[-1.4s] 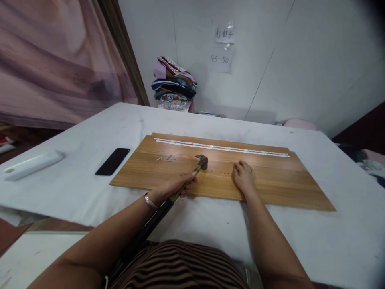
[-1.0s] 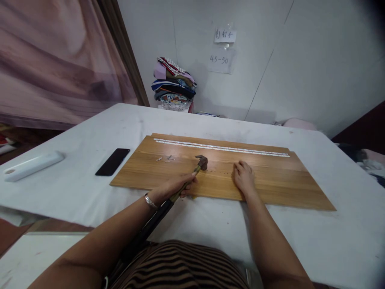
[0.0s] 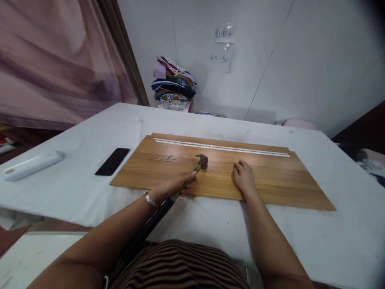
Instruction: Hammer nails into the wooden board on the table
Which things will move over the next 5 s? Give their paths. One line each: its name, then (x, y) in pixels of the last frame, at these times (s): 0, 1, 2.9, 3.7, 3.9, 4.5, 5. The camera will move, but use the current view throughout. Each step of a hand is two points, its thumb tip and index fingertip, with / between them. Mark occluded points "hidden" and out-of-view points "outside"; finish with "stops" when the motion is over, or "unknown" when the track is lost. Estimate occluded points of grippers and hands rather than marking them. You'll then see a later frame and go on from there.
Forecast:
claw hammer with yellow and black handle: (171, 200) (172, 199) (172, 199) (172, 199) (172, 198) (172, 195) (201, 172)
left hand: (199, 170)/(194, 181) (198, 170)/(195, 180) (198, 169)/(195, 180) (199, 170)/(195, 180) (199, 169)/(195, 180) (198, 165)/(196, 177) (209, 139)/(211, 149)
right hand: (236, 169)/(233, 165) (238, 168)/(233, 164) (237, 168)/(233, 165) (236, 168)/(233, 164) (236, 168)/(233, 164) (236, 168)/(232, 164) (221, 171)/(214, 169)

